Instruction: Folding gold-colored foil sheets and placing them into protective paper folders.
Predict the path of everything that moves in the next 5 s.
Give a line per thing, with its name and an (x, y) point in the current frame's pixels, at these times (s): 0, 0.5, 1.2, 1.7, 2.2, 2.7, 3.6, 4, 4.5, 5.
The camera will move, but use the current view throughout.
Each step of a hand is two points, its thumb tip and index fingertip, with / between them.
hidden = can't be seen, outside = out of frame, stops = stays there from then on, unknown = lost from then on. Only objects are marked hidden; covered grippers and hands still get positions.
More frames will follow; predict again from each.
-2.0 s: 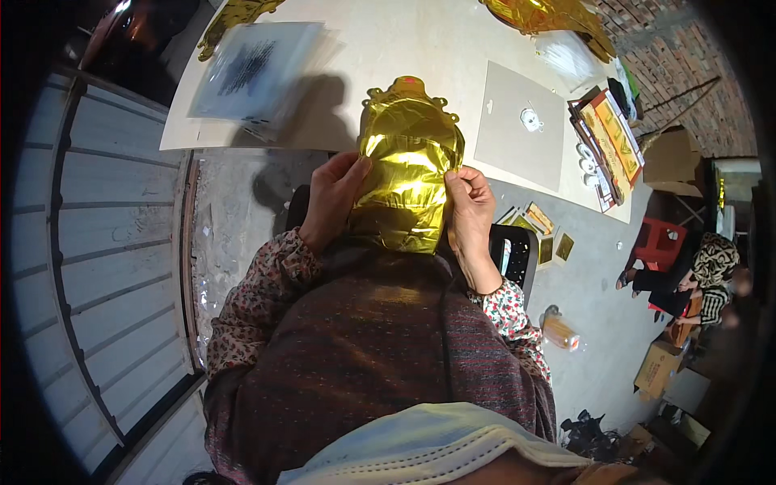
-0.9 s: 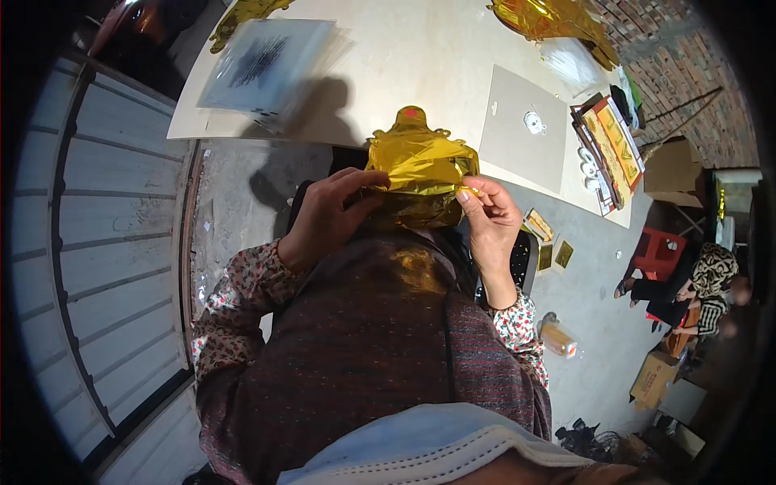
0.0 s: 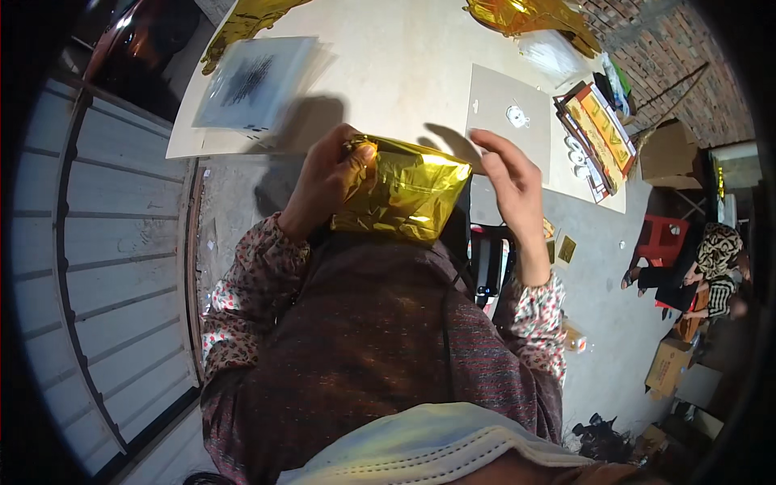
gold foil balloon sheet: (403, 188) (399, 186) (390, 97) (391, 95) (389, 110) (382, 126) (383, 111) (382, 115) (383, 115) (412, 88)
left hand: (366, 150)/(365, 152) (381, 128)/(374, 142) (346, 90)/(382, 91) (372, 98)/(376, 92) (339, 78)/(375, 83) (382, 81)/(380, 86) (371, 72)/(373, 78) (376, 72)/(377, 81) (380, 67)/(376, 83) (333, 36)/(355, 46)
right hand: (484, 153)/(478, 132) (435, 163)/(431, 166) (423, 83)/(414, 94) (428, 80)/(421, 96) (424, 88)/(415, 106) (396, 87)/(399, 94) (410, 69)/(408, 67) (394, 79)/(406, 86) (397, 82)/(409, 92) (441, 73)/(422, 72)

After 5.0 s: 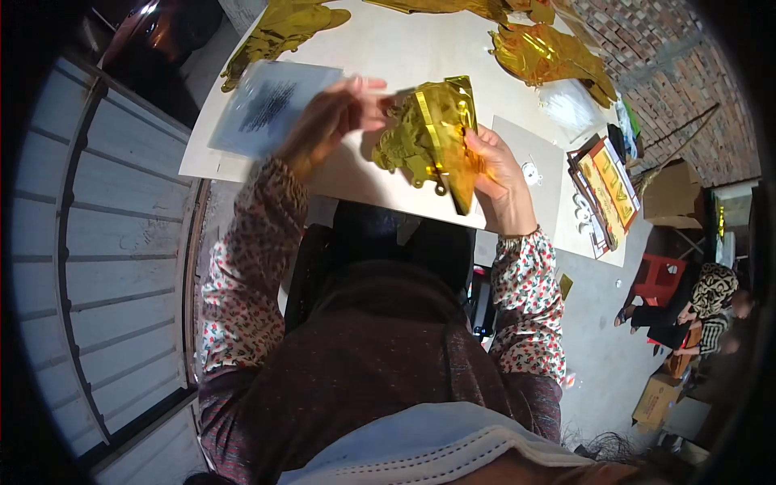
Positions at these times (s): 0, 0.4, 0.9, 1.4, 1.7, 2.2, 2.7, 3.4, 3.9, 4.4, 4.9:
gold foil balloon sheet: (436, 139) (447, 155) (442, 175) (445, 161) (453, 155) (426, 169) (426, 174) (424, 164) (423, 167) (417, 147) (419, 156)
left hand: (364, 77)/(384, 86) (414, 151)/(410, 92) (407, 187)/(432, 188) (412, 184)/(429, 164) (356, 116)/(379, 80) (391, 175)/(403, 126) (386, 188)/(410, 187) (402, 151)/(400, 163) (411, 151)/(399, 146) (422, 137)/(394, 92) (405, 153)/(400, 158)
right hand: (467, 129)/(447, 124) (475, 147)/(455, 139) (460, 165)/(435, 158) (455, 154)/(429, 145) (476, 154)/(458, 128) (464, 153)/(431, 142) (449, 161)/(420, 150) (427, 158)/(401, 149) (422, 166)/(407, 155) (432, 145)/(419, 137) (438, 153)/(426, 148)

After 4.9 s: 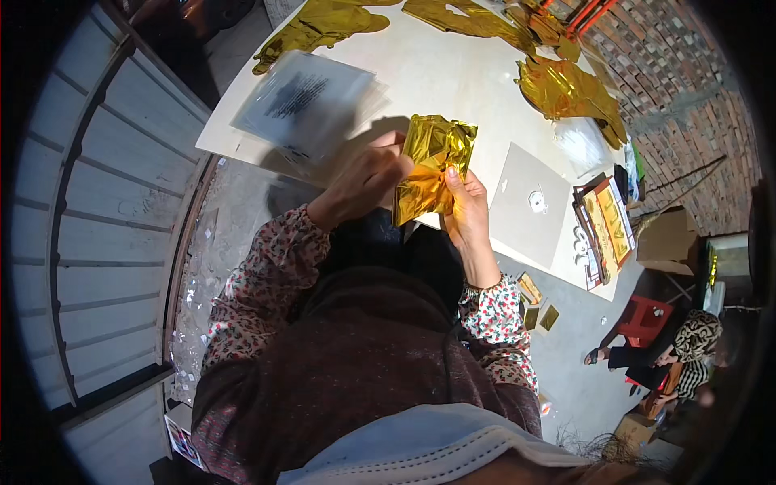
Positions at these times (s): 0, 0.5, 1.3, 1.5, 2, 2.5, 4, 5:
gold foil balloon sheet: (434, 167) (432, 180) (421, 195) (416, 196) (418, 197) (431, 200) (443, 223) (440, 212)
left hand: (423, 162)/(416, 166) (415, 169)/(418, 160) (416, 176)/(419, 175) (414, 169)/(411, 174) (411, 171)/(406, 178) (401, 155)/(409, 175) (416, 194)/(425, 193) (413, 197)/(425, 190)
right hand: (452, 168)/(442, 161) (458, 178)/(448, 178) (440, 185)/(429, 182) (433, 185)/(422, 181) (436, 185)/(431, 187) (455, 185)/(454, 192) (463, 207)/(459, 209) (460, 200)/(453, 199)

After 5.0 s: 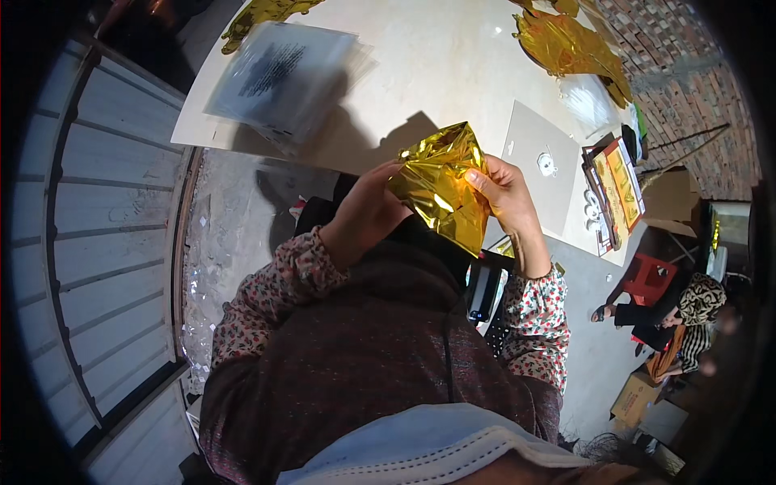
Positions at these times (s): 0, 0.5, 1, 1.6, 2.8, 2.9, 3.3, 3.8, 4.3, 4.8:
gold foil balloon sheet: (444, 184) (446, 171) (437, 175) (425, 155) (513, 159) (521, 161) stops
left hand: (413, 171)/(426, 162) (397, 158)/(411, 143) (406, 160)/(415, 159) (422, 115)/(419, 113) (477, 167)/(490, 138) (498, 180)/(508, 123) (489, 188)/(516, 136) (488, 188)/(518, 144) stops
right hand: (465, 170)/(457, 168) (471, 165)/(466, 170) (464, 170)/(453, 169) (442, 139)/(437, 142) (532, 162)/(530, 169) (537, 164)/(534, 173) (537, 173)/(537, 178) (536, 171)/(537, 178) (538, 170)/(548, 168) (531, 179)/(548, 156)

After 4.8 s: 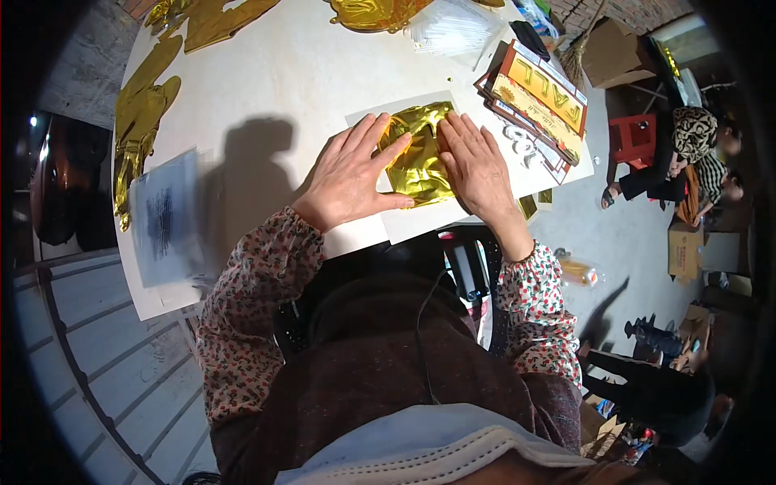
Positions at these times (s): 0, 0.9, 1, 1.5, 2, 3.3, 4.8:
gold foil balloon sheet: (420, 154) (417, 163) (414, 163) (399, 161) stops
left hand: (405, 199)/(408, 133) (432, 210)/(426, 141) (431, 211)/(425, 139) (427, 264)/(429, 206) (405, 207)/(384, 140) (392, 121)/(379, 131) (395, 125)/(382, 130)
right hand: (444, 157)/(445, 121) (423, 156)/(425, 116) (421, 158)/(425, 115) stops

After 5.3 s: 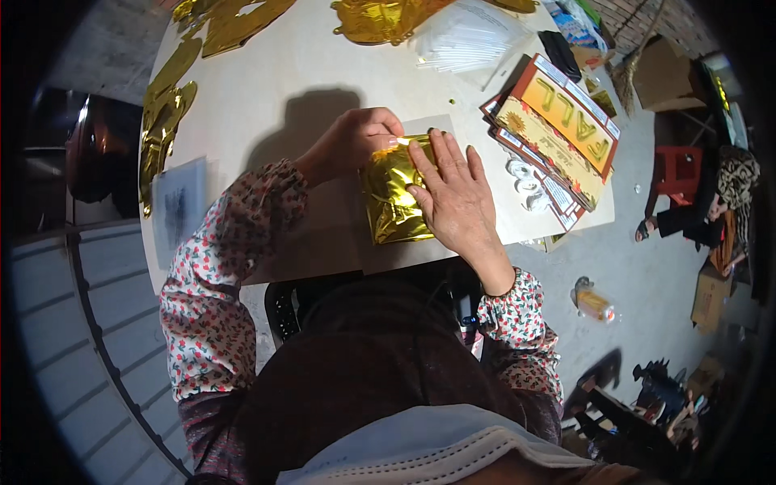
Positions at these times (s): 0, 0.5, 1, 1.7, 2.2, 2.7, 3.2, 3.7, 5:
gold foil balloon sheet: (405, 188) (403, 189) (404, 186) (403, 181) (394, 167) (393, 171) (391, 166) (408, 186) (410, 187)
left hand: (396, 145)/(396, 146) (384, 145)/(380, 143) (404, 223)/(389, 141) (403, 210)/(384, 141) (395, 221)/(404, 205) (367, 228)/(380, 209) (371, 222)/(380, 210) (396, 248)/(400, 232) (422, 273)/(418, 233)
right hand: (414, 186)/(414, 143) (411, 187)/(413, 145) (417, 184)/(417, 142) (416, 175)/(417, 134) (401, 174)/(410, 135) (398, 177)/(417, 143) (389, 174)/(405, 134) (419, 179)/(425, 139) (428, 178)/(429, 138)

